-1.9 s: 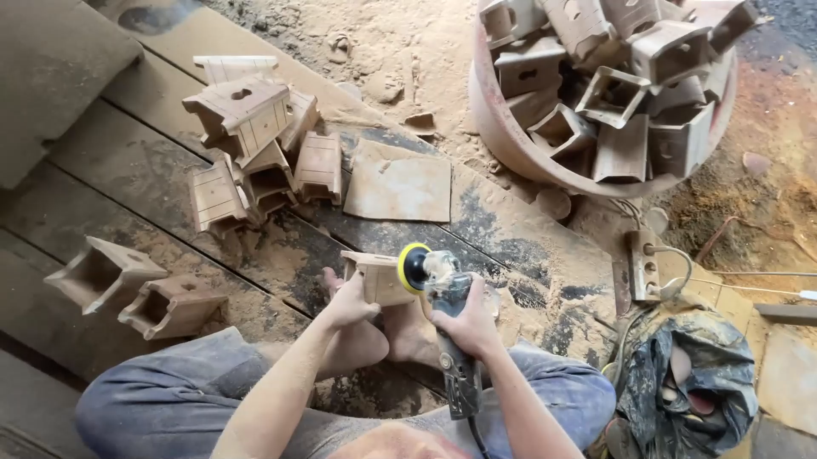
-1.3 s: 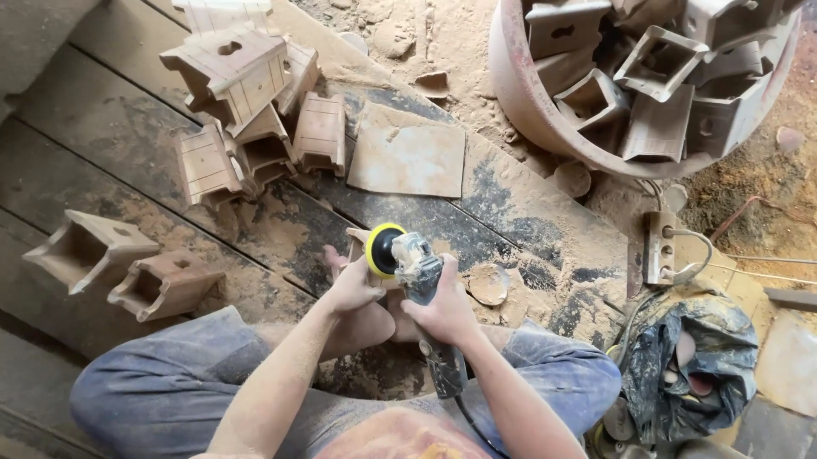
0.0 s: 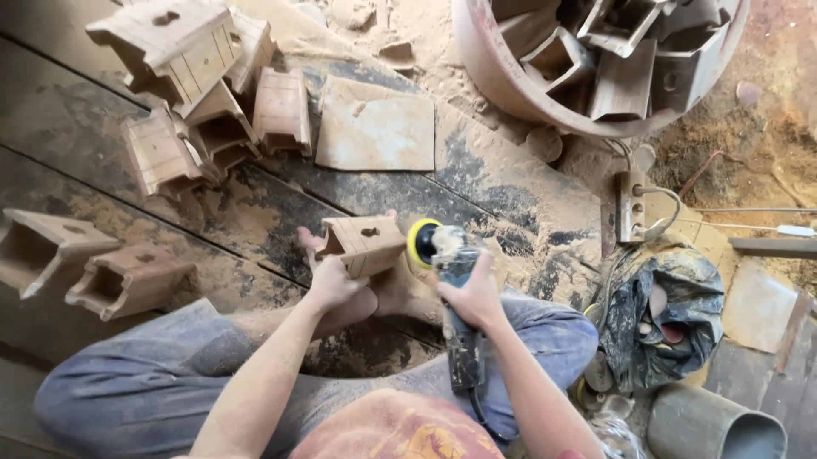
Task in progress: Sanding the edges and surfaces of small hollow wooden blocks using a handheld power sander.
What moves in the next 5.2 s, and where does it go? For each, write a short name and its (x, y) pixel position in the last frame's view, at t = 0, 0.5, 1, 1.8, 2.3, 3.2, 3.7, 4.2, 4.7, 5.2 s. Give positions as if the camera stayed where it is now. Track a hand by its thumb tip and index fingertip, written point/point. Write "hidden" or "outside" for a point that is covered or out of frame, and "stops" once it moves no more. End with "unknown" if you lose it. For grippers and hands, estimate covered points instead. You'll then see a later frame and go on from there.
power sander with yellow disc: (457, 280) (457, 281) (447, 293) (448, 295) (481, 296) (466, 287) (402, 279) (466, 271) (427, 292) (408, 313)
hollow wooden block with keyhole: (364, 245) (365, 251) (366, 255) (368, 260) (367, 261) (368, 246) (332, 244) (370, 248) (348, 251) (366, 247)
left hand: (371, 272)/(359, 275) (373, 281)/(362, 276) (372, 287)/(358, 285) (374, 294)/(365, 295) (379, 294)/(368, 253) (376, 275)/(368, 236) (380, 272)/(383, 241) (380, 278)/(372, 265) (375, 286)/(371, 272) (375, 294)/(379, 287)
right hand: (433, 285)/(467, 257) (430, 288)/(465, 259) (420, 313)/(450, 279) (430, 314)/(463, 277) (461, 303)/(494, 275) (440, 290)/(480, 253) (379, 295)/(409, 243) (440, 272)/(479, 242) (402, 312)/(432, 264) (386, 334)/(413, 284)

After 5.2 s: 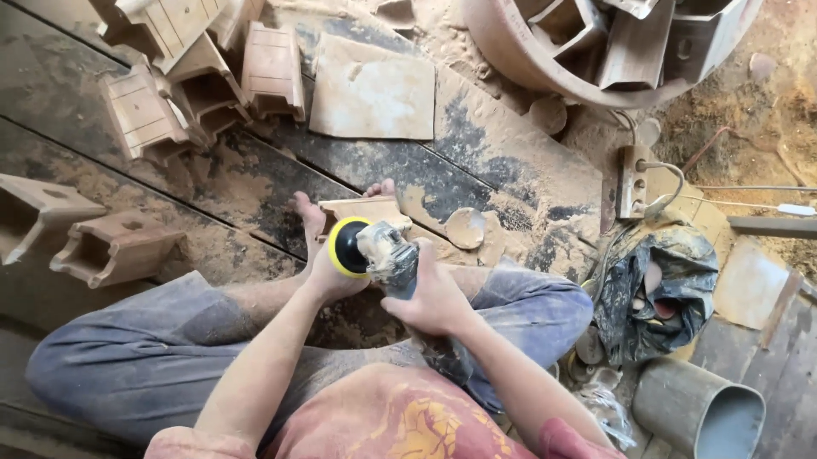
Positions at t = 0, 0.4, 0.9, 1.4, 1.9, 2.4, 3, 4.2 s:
power sander with yellow disc: (405, 280) (458, 269) (465, 264) (455, 272) (446, 275) (472, 277) (393, 245) (463, 259)
hollow wooden block with keyhole: (363, 214) (365, 227) (370, 230) (368, 232) (364, 234) (366, 223) (322, 203) (368, 224)
left hand: (371, 262)/(375, 255) (377, 261)/(366, 259) (377, 262)/(358, 264) (378, 266)/(364, 265) (368, 267)/(360, 266) (379, 250)/(362, 199) (373, 247)/(375, 216) (391, 245)/(385, 233)
right hand: (383, 301)/(411, 252) (433, 277)/(466, 248) (439, 273)/(471, 240) (429, 285)/(459, 249) (422, 294)/(450, 256) (447, 281)/(486, 247) (370, 261)/(397, 212) (435, 262)/(472, 235)

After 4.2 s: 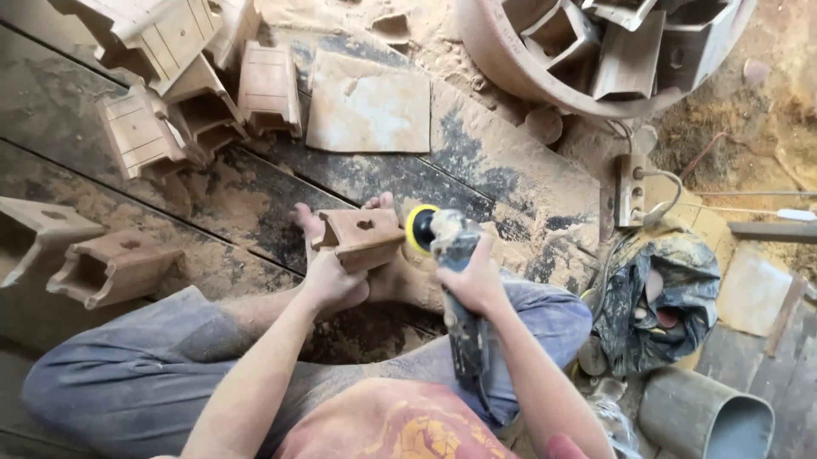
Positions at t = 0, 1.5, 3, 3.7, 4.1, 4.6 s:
power sander with yellow disc: (458, 270) (403, 309) (450, 280) (430, 267) (426, 277) (463, 268)
hollow wooden block with keyhole: (361, 237) (363, 240) (359, 236) (346, 228) (345, 229) (361, 243)
left hand: (385, 258)/(379, 246) (355, 287)/(345, 278) (381, 260)/(380, 222) (378, 260)/(372, 244) (372, 266)/(377, 227) (371, 280)/(363, 267)
right hand: (430, 274)/(467, 246) (383, 333)/(407, 281) (423, 284)/(459, 248) (408, 279)/(439, 234) (399, 300)/(431, 259) (436, 274)/(470, 247)

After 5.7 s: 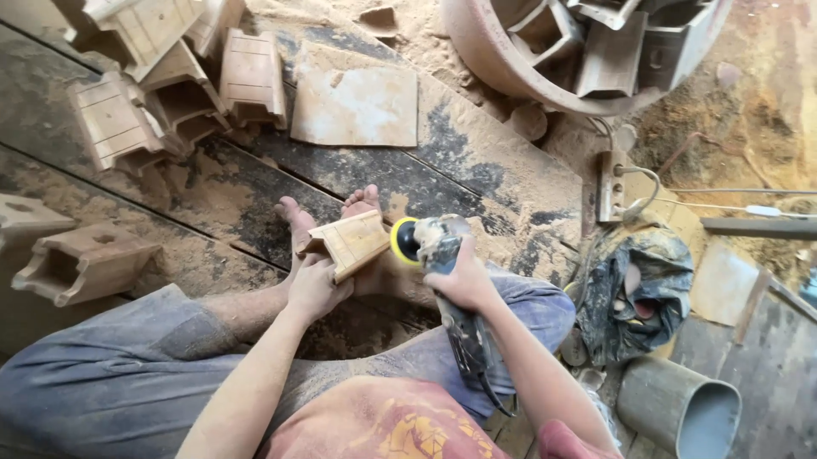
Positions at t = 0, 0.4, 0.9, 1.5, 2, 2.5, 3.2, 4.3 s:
power sander with yellow disc: (449, 274) (412, 300) (412, 302) (477, 311) (449, 278) (438, 266) (435, 286) (458, 289)
left hand: (360, 283)/(344, 278) (349, 286)/(338, 281) (347, 285)/(339, 279) (357, 291)/(343, 250) (351, 261)/(338, 232) (358, 264)/(350, 248) (360, 279)/(345, 278) (364, 288)/(354, 281)
right hand: (426, 281)/(456, 250) (394, 327)/(415, 282) (390, 332)/(413, 286) (459, 311)/(493, 281) (423, 284)/(460, 248) (407, 273)/(442, 244) (416, 300)/(442, 266) (436, 296)/(464, 265)

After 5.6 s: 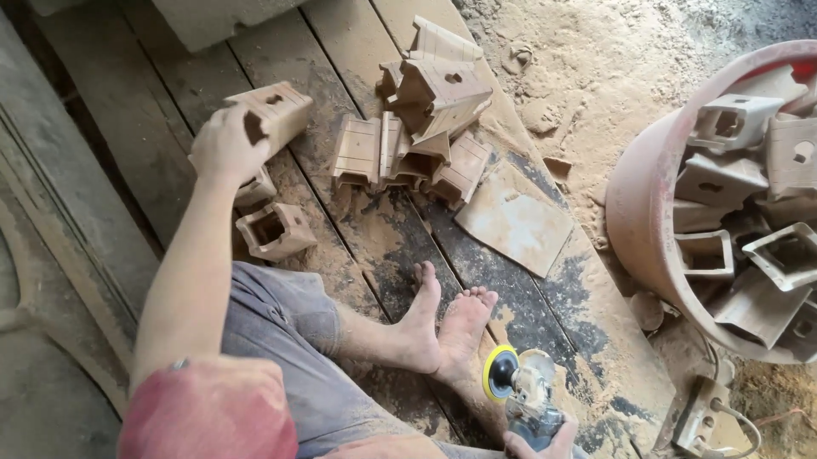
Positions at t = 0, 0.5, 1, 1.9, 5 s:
power sander with yellow disc: (535, 414) (536, 417) (562, 440) (548, 458) (528, 398)
hollow wooden block with keyhole: (276, 232) (284, 228) (451, 294) (430, 325) (460, 314)
left hand: (269, 143)/(250, 114) (294, 241)/(280, 198) (438, 311)/(424, 283) (434, 326)/(420, 300) (453, 335)/(454, 289)
right hand: (504, 431)/(554, 415) (508, 431)/(554, 415) (533, 447)/(578, 442) outside/(575, 447) (507, 408)/(545, 389)

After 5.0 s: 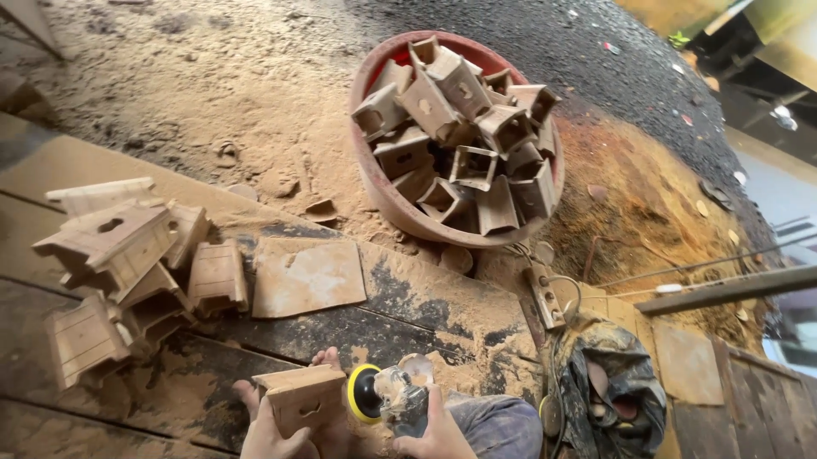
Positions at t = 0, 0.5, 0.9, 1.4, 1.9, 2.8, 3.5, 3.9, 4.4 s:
power sander with yellow disc: (406, 413) (411, 408) (398, 405) (398, 407) (395, 410) (409, 407) (423, 400) stops
left hand: (309, 423)/(287, 382) (303, 433)/(300, 381) (266, 412)/(311, 366) (308, 437)/(310, 368) (309, 431)/(311, 367) (313, 420)/(302, 384) (308, 415)/(293, 378) (294, 412)/(293, 415) (296, 413)/(282, 421)
right hand: (391, 440)/(417, 391) (394, 434)/(418, 387) (383, 431)/(405, 386) (383, 424)/(405, 383) (377, 428)/(402, 384) (389, 427)/(415, 383) (405, 424)/(432, 381) stops

